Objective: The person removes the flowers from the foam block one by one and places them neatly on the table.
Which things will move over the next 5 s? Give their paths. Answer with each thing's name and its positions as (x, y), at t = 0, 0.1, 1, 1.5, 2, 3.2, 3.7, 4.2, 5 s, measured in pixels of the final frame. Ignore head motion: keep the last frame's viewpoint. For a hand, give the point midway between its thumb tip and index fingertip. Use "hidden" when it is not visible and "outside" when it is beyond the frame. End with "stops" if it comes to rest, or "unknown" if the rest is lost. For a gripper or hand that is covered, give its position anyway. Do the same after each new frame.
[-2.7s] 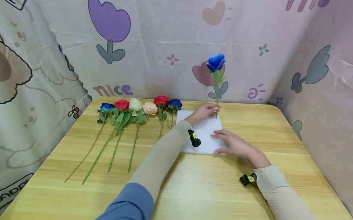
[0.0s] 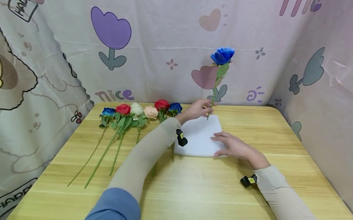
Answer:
bright blue artificial rose: (218, 78) (216, 78) (202, 79) (188, 81) (171, 82) (137, 87) (120, 93) (102, 102) (84, 112)
left hand: (212, 108) (210, 109) (194, 111) (180, 112) (164, 112) (125, 117) (106, 121) (87, 129) (67, 139)

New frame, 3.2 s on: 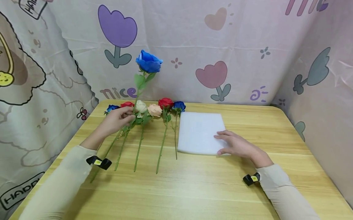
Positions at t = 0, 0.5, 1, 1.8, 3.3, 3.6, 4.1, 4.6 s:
bright blue artificial rose: (142, 84) (126, 90) (108, 99) (90, 108) (91, 129) (91, 129) (91, 129) hidden
left hand: (130, 114) (111, 118) (93, 125) (74, 135) (70, 151) stops

